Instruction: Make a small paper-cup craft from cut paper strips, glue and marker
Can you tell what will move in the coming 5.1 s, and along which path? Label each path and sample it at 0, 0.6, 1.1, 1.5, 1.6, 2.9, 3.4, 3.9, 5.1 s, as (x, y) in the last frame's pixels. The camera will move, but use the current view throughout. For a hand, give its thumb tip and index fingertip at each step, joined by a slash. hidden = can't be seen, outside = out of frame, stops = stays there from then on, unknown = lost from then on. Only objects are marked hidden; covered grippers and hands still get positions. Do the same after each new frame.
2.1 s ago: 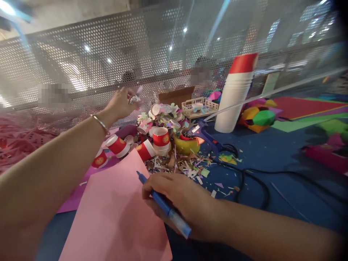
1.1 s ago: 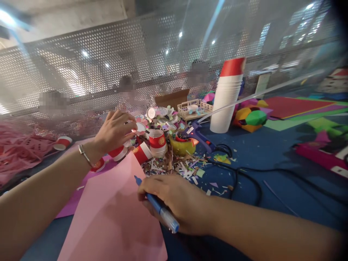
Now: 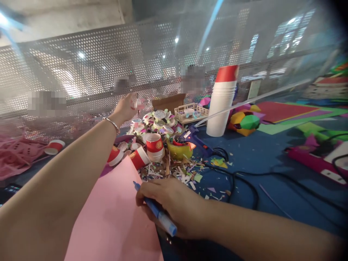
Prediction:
blue marker pen: (156, 209) (162, 201) (169, 177) (161, 192) (163, 188) (167, 168) (164, 179) (154, 198) (145, 217)
left hand: (139, 112)/(140, 96) (131, 152)/(136, 148) (145, 187)/(147, 172) (163, 220)/(152, 216) (162, 219)/(147, 231) unknown
right hand: (147, 211)/(138, 208) (151, 198)/(140, 195) (150, 177)/(150, 175) (141, 190)/(137, 188) (143, 187)/(139, 185) (155, 171)/(152, 170) (155, 182)/(150, 181) (148, 207)/(141, 202) (141, 223)/(127, 227)

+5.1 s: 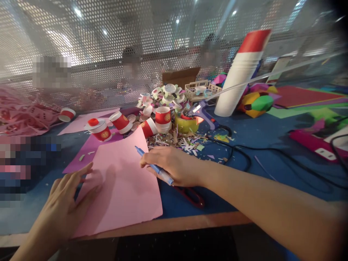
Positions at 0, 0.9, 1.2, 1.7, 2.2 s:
blue marker pen: (155, 167) (163, 168) (167, 158) (167, 146) (166, 146)
large pink paper sheet: (122, 185) (121, 177) (114, 143) (64, 100) (89, 115)
left hand: (96, 186)/(94, 167) (107, 152)/(100, 115) (85, 121)/(87, 120) (47, 95)/(51, 97) (78, 117)/(80, 118)
right hand: (152, 170)/(141, 171) (154, 171)/(144, 173) (158, 157)/(147, 157) (159, 149)/(150, 147) (158, 151)/(151, 148)

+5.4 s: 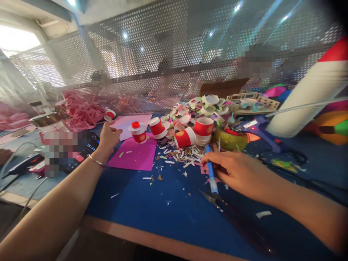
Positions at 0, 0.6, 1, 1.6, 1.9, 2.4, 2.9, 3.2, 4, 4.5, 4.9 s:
blue marker pen: (210, 171) (206, 167) (206, 171) (206, 171) (206, 171) (206, 171) (203, 172) (201, 170) (225, 167) (230, 158) (232, 172)
red and white paper cup with gold emblem: (185, 138) (185, 138) (187, 136) (178, 125) (170, 140) (165, 135) (169, 140) (164, 138) (164, 140) (168, 137) (168, 139)
left hand: (120, 124)/(116, 120) (152, 129)/(155, 118) (186, 144)/(188, 127) (181, 136)/(172, 117) (171, 139)/(168, 131) (163, 133)/(161, 130) (164, 137)/(165, 133) (161, 133)/(165, 129) (163, 137)/(166, 130) (161, 130)/(170, 131) (169, 137)/(172, 128)
right hand: (216, 168)/(202, 166) (215, 167)/(214, 167) (214, 169)/(214, 166) (214, 160)/(213, 162) (213, 156)/(221, 166) (210, 154)/(211, 159) (206, 164)/(207, 164) (209, 174)/(208, 171) (220, 169)/(215, 164) (231, 159)/(218, 156) (236, 168)/(223, 171)

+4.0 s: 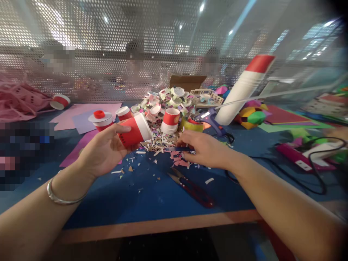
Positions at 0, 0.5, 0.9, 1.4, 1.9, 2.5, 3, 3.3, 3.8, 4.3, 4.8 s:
blue marker pen: (188, 151) (191, 143) (192, 154) (190, 152) (190, 152) hidden hidden hidden hidden hidden hidden
red and white paper cup with gold emblem: (134, 130) (138, 127) (138, 129) (136, 128) (138, 131) (148, 135) (152, 142) (155, 152) (158, 162) (151, 144) (145, 136)
dark red thread snips: (192, 188) (192, 188) (192, 188) (192, 188) (194, 172) (177, 142) (177, 142) (176, 143) (177, 143) (177, 136) (172, 141)
left hand: (133, 127)/(136, 119) (130, 119)/(140, 121) (139, 127)/(142, 117) (141, 129)/(136, 117) (142, 139)/(135, 121) (149, 139)/(145, 129) (160, 150)/(155, 131) (155, 147)/(155, 140) (159, 154)/(158, 156) (147, 133)/(152, 135) (141, 126)/(145, 127)
right hand: (184, 152)/(181, 149) (192, 144)/(183, 142) (195, 150)/(186, 154) (188, 188)/(195, 187) (192, 175)/(193, 179) (171, 139)/(173, 144) (165, 147)/(165, 145) (168, 149)/(169, 150) (168, 150)/(170, 151) (171, 139)/(169, 139) (167, 147)/(166, 148)

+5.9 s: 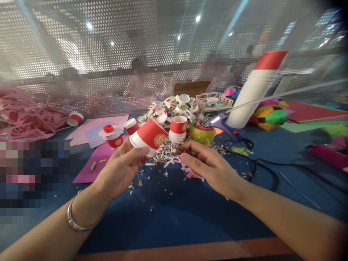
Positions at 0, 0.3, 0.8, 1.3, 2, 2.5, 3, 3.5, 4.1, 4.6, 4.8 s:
red and white paper cup with gold emblem: (149, 138) (152, 141) (156, 146) (156, 146) (152, 140) (155, 145) (156, 147) (161, 149) (157, 145) (163, 150) (163, 150)
dark red thread snips: (184, 151) (185, 151) (184, 157) (183, 157) (181, 155) (180, 161) (180, 161) (181, 160) (183, 155) (188, 154) (189, 155)
left hand: (151, 147)/(151, 129) (149, 143)/(152, 132) (150, 143)/(152, 138) (153, 146)/(148, 135) (159, 148)/(148, 137) (167, 154)/(157, 140) (168, 157)/(157, 142) (168, 162)/(162, 150) (163, 150)/(163, 149) (167, 155)/(167, 154) (167, 155)/(170, 156)
right hand: (181, 155)/(178, 157) (180, 156)/(180, 155) (176, 164)/(178, 161) (177, 163)/(178, 161) (176, 163)/(177, 162) (174, 166)/(175, 166) (174, 166)/(177, 168) (172, 168)/(175, 167) (176, 159)/(177, 163) (174, 162)/(177, 157) (174, 162)/(176, 157)

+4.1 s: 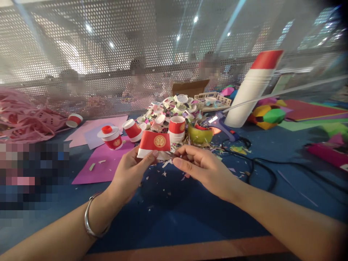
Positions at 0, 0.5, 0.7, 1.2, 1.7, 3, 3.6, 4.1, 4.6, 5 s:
red and white paper cup with gold emblem: (155, 145) (160, 150) (161, 150) (162, 152) (157, 152) (153, 155) (147, 150) (149, 149) (165, 154) (160, 153)
dark red thread snips: (181, 154) (185, 154) (186, 155) (188, 156) (184, 156) (182, 159) (180, 155) (185, 151) (188, 155) (185, 154)
left hand: (160, 150)/(161, 149) (164, 155)/(165, 154) (165, 155)/(168, 156) (162, 150)/(171, 155) (165, 153)/(166, 154) (162, 155)/(163, 152) (160, 154)/(150, 141) (160, 155)/(153, 144) (163, 156)/(149, 145) (160, 150)/(162, 150)
right hand: (173, 159)/(175, 163) (171, 162)/(175, 157) (171, 162)/(173, 157) (173, 164)/(176, 159) (169, 163)/(171, 159) (175, 162)/(179, 169) (174, 158)/(180, 167) (179, 152)/(180, 156) (175, 159)/(178, 162) (173, 158)/(175, 159)

